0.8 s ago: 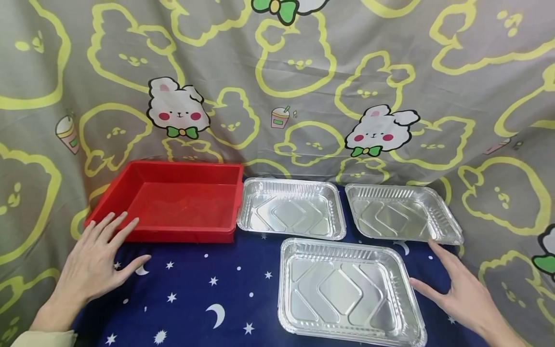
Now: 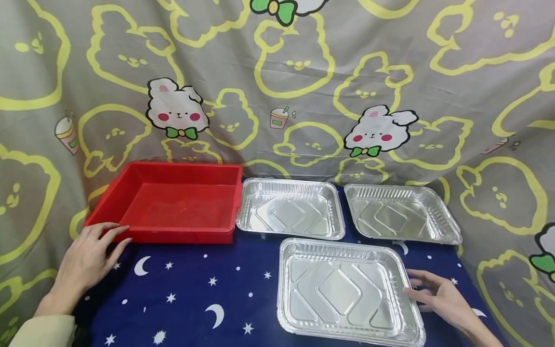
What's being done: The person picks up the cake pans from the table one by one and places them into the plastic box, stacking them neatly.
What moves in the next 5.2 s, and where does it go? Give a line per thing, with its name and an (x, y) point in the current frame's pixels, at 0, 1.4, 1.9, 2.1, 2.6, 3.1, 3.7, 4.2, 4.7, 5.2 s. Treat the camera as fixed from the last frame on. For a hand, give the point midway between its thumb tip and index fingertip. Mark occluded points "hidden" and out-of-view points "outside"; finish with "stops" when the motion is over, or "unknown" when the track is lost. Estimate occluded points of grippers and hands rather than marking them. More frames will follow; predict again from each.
aluminum foil cake pan: (346, 291) hidden hidden (348, 296) (342, 286) (334, 267) (316, 244) (299, 228) (284, 213) (270, 199)

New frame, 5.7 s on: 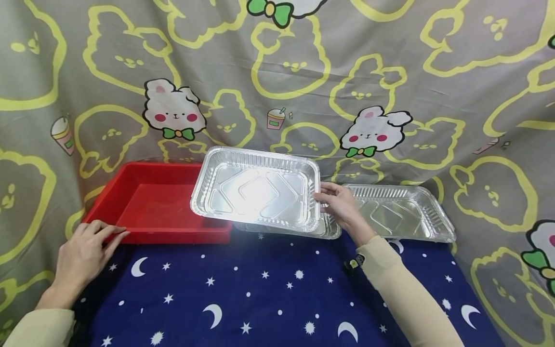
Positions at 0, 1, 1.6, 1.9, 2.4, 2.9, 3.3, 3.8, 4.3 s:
aluminum foil cake pan: (258, 191) (223, 180) (204, 178) (196, 178) (181, 181) (175, 184) (173, 187) (173, 194) (171, 197)
right hand: (315, 190) (283, 177) (262, 173) (254, 173) (239, 173) (230, 175) (225, 177) (219, 182) (217, 186)

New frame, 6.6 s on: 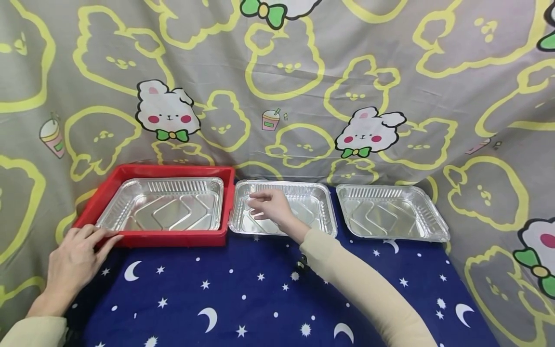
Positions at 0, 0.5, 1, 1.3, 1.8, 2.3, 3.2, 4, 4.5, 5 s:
right hand: (248, 201) (275, 200) (306, 194) (323, 193) (337, 196) (336, 198) (330, 201) (333, 200) (333, 201) (337, 199)

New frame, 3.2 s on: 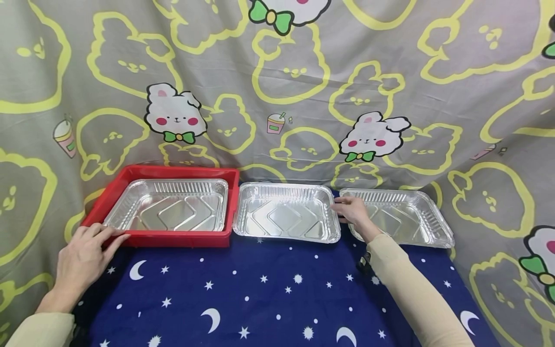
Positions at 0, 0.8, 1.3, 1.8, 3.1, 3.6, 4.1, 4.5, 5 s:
aluminum foil cake pan: (287, 212) (288, 212) (288, 212) (291, 211) (309, 199) (309, 193) (302, 187) (296, 186) (287, 184)
right hand: (334, 204) (336, 203) (337, 204) (341, 202) (358, 197) (362, 193) (357, 188) (351, 185) (344, 184)

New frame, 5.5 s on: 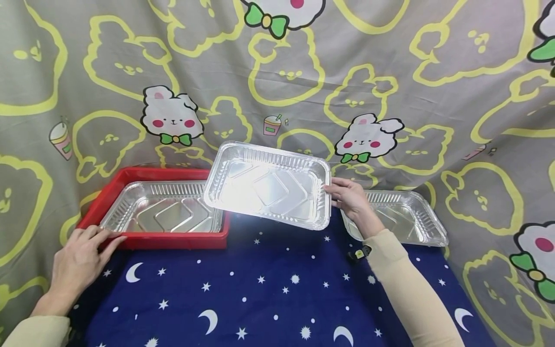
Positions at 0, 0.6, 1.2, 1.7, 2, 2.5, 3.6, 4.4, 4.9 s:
aluminum foil cake pan: (270, 185) (252, 185) (232, 188) (216, 193) (208, 194) (196, 193) (175, 190) (163, 197) (167, 199)
right hand: (326, 183) (309, 182) (290, 181) (273, 184) (267, 184) (255, 183) (233, 182) (218, 185) (219, 187)

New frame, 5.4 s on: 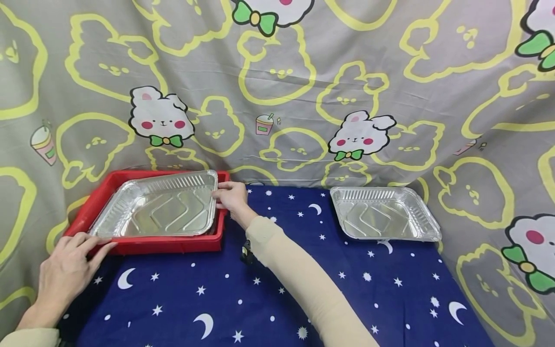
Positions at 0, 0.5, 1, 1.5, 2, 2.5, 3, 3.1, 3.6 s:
right hand: (211, 190) (210, 191) (211, 192) (221, 191) (237, 196) (268, 201) (306, 206) (312, 206) (345, 210)

